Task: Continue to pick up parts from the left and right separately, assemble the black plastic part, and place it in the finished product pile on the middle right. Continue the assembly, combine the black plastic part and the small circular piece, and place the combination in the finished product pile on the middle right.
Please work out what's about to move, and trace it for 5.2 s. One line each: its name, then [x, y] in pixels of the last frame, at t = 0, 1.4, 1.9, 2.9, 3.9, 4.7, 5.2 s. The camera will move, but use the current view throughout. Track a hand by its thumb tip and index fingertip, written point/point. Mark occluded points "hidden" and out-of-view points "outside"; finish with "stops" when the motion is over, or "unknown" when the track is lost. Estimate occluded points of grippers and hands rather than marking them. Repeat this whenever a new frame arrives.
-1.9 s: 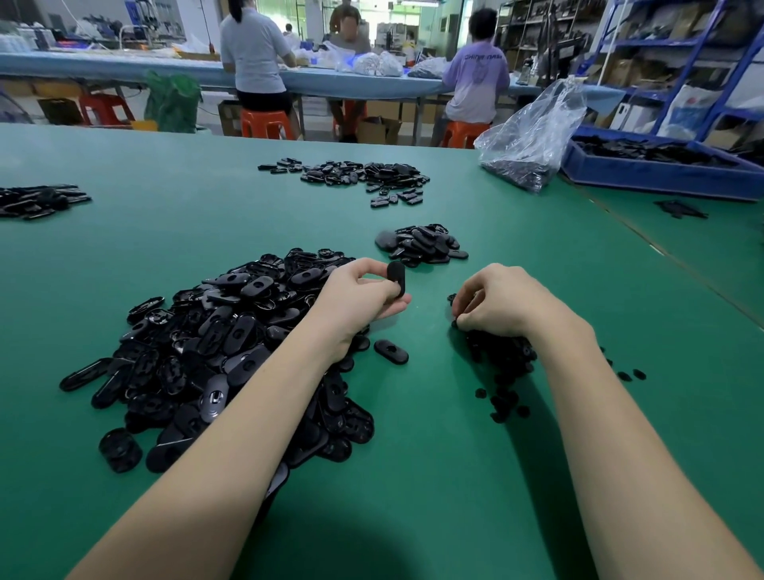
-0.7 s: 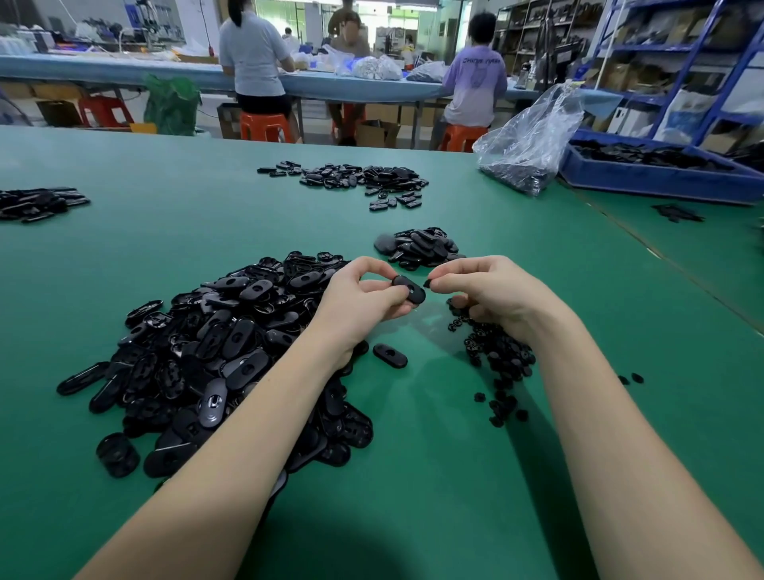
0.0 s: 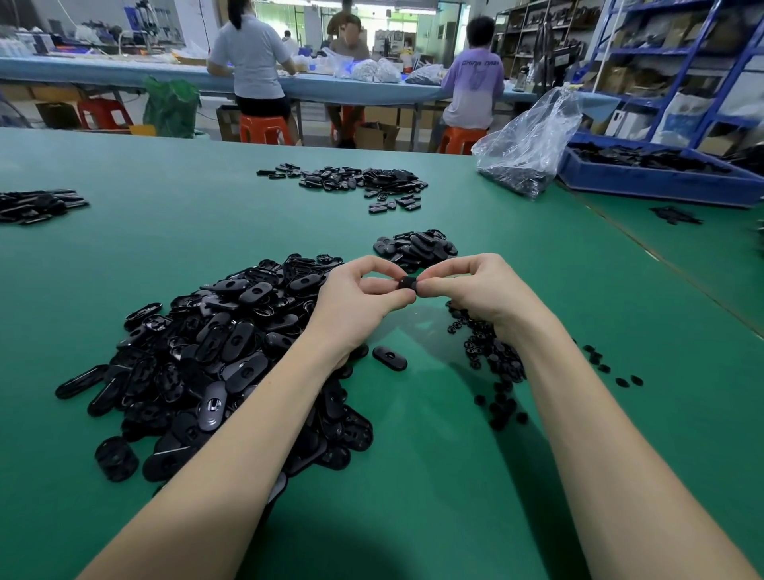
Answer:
black oval plastic part: [406, 285] [400, 286] [426, 252] hidden hidden hidden hidden
black oval plastic part: [389, 359] [389, 359] [389, 359] [389, 359] [402, 318] [404, 285] [406, 285]
small black round piece: hidden hidden hidden hidden [446, 316] [417, 284] [413, 285]
left hand: [416, 295]/[407, 279] [404, 296]/[399, 285] [405, 312]/[403, 312] [390, 336]/[411, 334] [413, 323]/[413, 306] [391, 287]/[405, 276] [397, 284]/[414, 273]
right hand: [414, 285]/[418, 283] [406, 291]/[416, 289] [433, 252]/[437, 251] [457, 282]/[453, 292] [447, 306]/[446, 317] [423, 284]/[420, 286] [415, 282]/[418, 284]

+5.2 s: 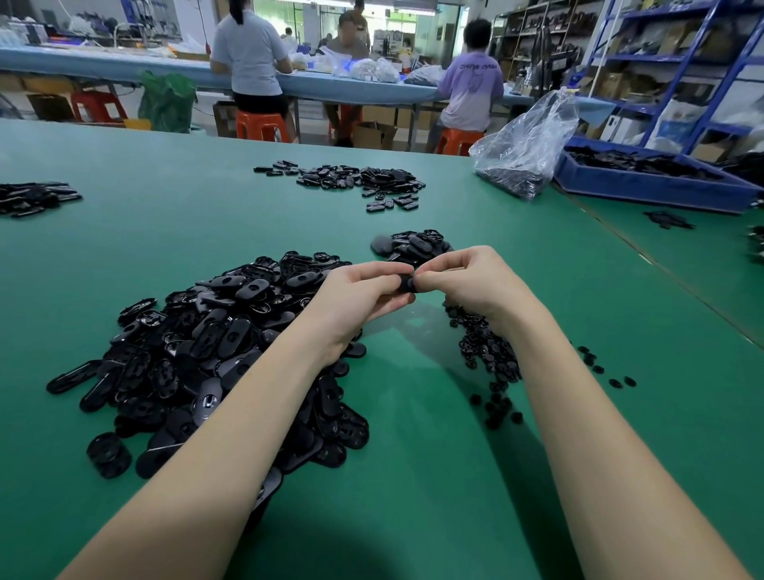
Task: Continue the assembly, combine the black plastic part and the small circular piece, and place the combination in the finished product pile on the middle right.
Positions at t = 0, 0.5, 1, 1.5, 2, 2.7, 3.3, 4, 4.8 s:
black oval plastic part: [403, 283] [403, 285] [393, 284] [396, 285] [393, 288] [406, 269] [417, 237] hidden hidden
left hand: [395, 282]/[412, 272] [398, 287]/[409, 277] [396, 295]/[400, 282] [398, 296]/[401, 283] [396, 297]/[396, 286] [382, 282]/[382, 275] [398, 304]/[398, 313] [345, 305]/[363, 301] [367, 331]/[364, 323]
right hand: [413, 281]/[415, 282] [406, 280]/[419, 283] [405, 285]/[411, 289] [401, 289]/[413, 289] [395, 293]/[412, 292] [415, 276]/[419, 270] [423, 231]/[428, 232] [406, 302]/[404, 311] [398, 312]/[397, 319]

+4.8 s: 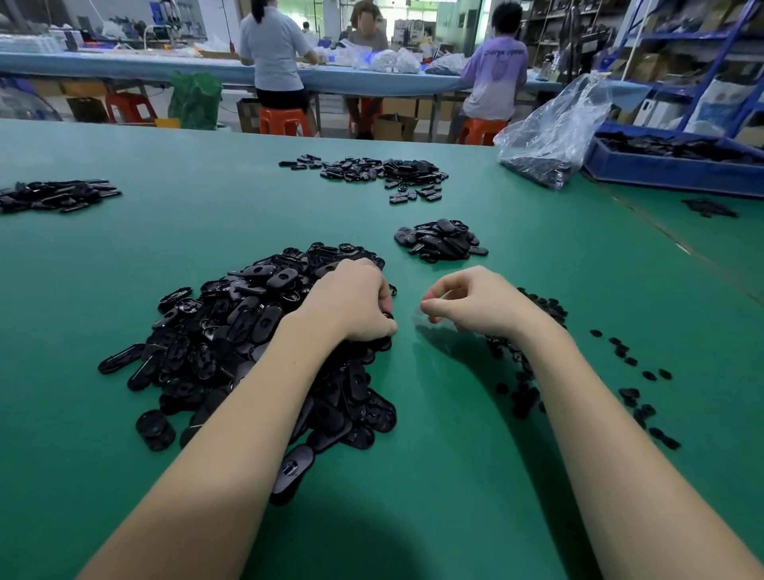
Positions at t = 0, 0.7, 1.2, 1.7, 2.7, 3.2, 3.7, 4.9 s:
black oval plastic part: hidden [392, 298] [413, 284] [434, 280] [430, 288] [432, 281] [433, 280] [421, 281]
left hand: [393, 320]/[389, 312] [387, 287]/[393, 280] [404, 288]/[411, 278] [428, 291]/[429, 282] [422, 288]/[425, 281] [417, 289]/[427, 275] [424, 290]/[431, 275] [410, 290]/[417, 277]
right hand: [423, 301]/[422, 309] [420, 296]/[411, 299] [418, 293]/[415, 294] [446, 292]/[441, 282] [483, 310]/[469, 309] [451, 277]/[449, 263] [446, 278]/[443, 265] [442, 282]/[438, 276]

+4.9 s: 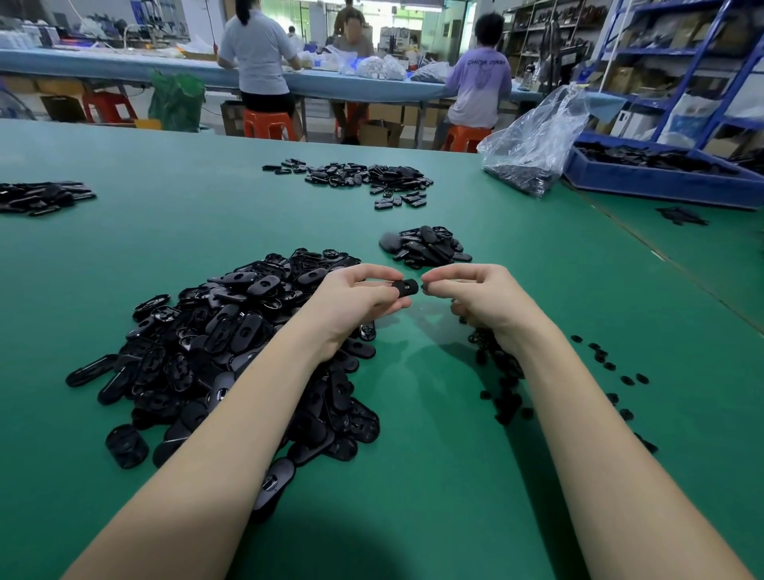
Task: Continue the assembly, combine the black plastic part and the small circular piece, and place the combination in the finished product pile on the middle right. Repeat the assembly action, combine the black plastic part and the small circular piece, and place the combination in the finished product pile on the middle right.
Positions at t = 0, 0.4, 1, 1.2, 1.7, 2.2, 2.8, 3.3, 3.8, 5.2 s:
black oval plastic part: [405, 288] [410, 289] [409, 291] [407, 296] [402, 295] [402, 292] [421, 278] [420, 237] hidden hidden
black oval plastic part: hidden hidden hidden hidden hidden hidden hidden hidden [366, 327] [399, 297]
left hand: [394, 297]/[401, 284] [400, 297]/[409, 283] [399, 297]/[407, 286] [394, 298]/[407, 288] [400, 304]/[405, 294] [403, 302]/[404, 290] [386, 281]/[384, 275] [384, 281]/[385, 280] [376, 274]/[386, 275] [388, 284]/[415, 286]
right hand: [426, 289]/[422, 283] [419, 287]/[421, 285] [414, 290]/[420, 287] [409, 294]/[416, 294] [409, 299]/[415, 299] [411, 296]/[420, 300] [424, 279]/[430, 274] [422, 232]/[429, 237] [419, 280]/[416, 286] [460, 313]/[462, 319]

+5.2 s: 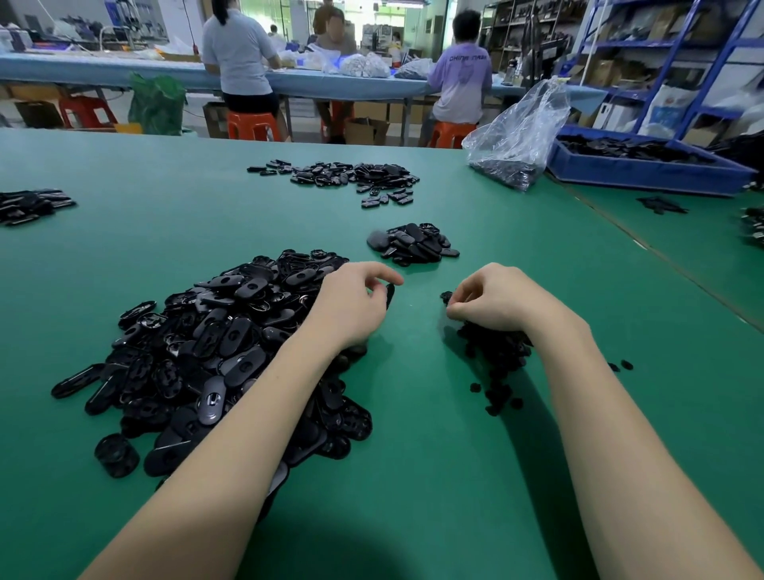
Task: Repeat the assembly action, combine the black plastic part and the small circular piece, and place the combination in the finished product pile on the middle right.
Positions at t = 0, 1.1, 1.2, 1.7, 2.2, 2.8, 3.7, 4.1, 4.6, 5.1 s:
black oval plastic part: [388, 294] [409, 290] [409, 290] [409, 286] [408, 284] [403, 287] [399, 288] [392, 286] [415, 246] [412, 230]
small black round piece: hidden [442, 301] [435, 299] [428, 289] [415, 283] hidden hidden hidden hidden hidden
left hand: [376, 282]/[403, 283] [400, 300]/[405, 281] [400, 301]/[405, 282] [404, 303]/[404, 281] [412, 299]/[411, 277] [399, 302]/[408, 285] [400, 298]/[399, 288] [388, 293]/[382, 280] [409, 318]/[412, 314] [412, 325]/[414, 318]
right hand: [449, 308]/[450, 314] [438, 290]/[438, 300] [435, 288]/[429, 296] [432, 293]/[431, 291] [418, 288]/[418, 284] [407, 288]/[419, 287] [406, 293]/[418, 294] [400, 293]/[399, 278] [424, 249]/[426, 244] [414, 227]/[424, 225]

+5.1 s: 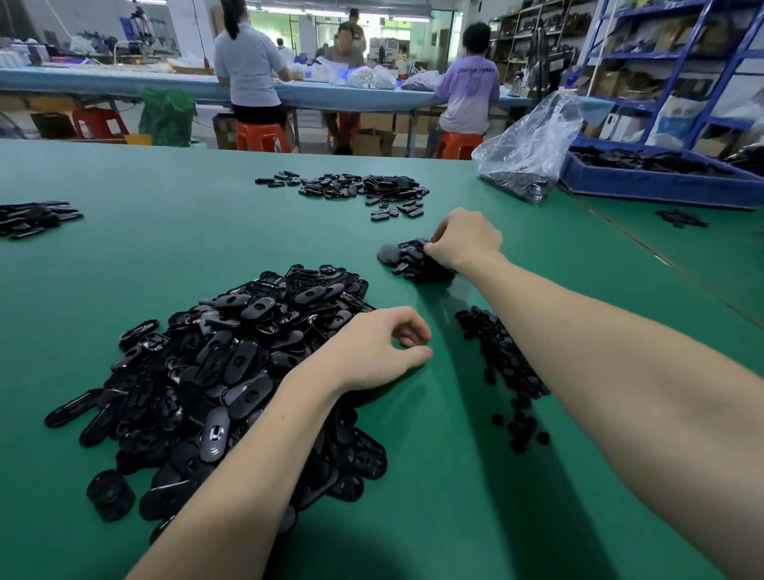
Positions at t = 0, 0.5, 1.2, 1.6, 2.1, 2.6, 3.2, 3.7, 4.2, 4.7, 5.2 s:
black oval plastic part: hidden hidden [367, 311] [371, 320] [392, 319] [416, 317] [412, 312] [420, 308] [423, 314] [420, 314] [417, 316]
small black round piece: hidden hidden hidden hidden hidden [468, 328] [433, 304] [431, 304] [430, 313] hidden hidden
left hand: [428, 348]/[429, 341] [422, 345]/[429, 341] [361, 312]/[366, 289] [376, 327]/[380, 306] [398, 306]/[396, 308] [400, 299]/[405, 305] [394, 301]/[400, 306] [409, 310]/[417, 302] [418, 317]/[422, 307] [416, 326]/[417, 312] [417, 325]/[415, 314]
right hand: [426, 242]/[437, 239] [438, 263]/[436, 268] [422, 323]/[420, 333] [420, 325]/[420, 336] [435, 318]/[432, 330] [482, 326]/[469, 324] [436, 302]/[431, 300] [434, 307]/[434, 305] [432, 313]/[434, 311] [416, 320]/[434, 321] [423, 323]/[435, 325]

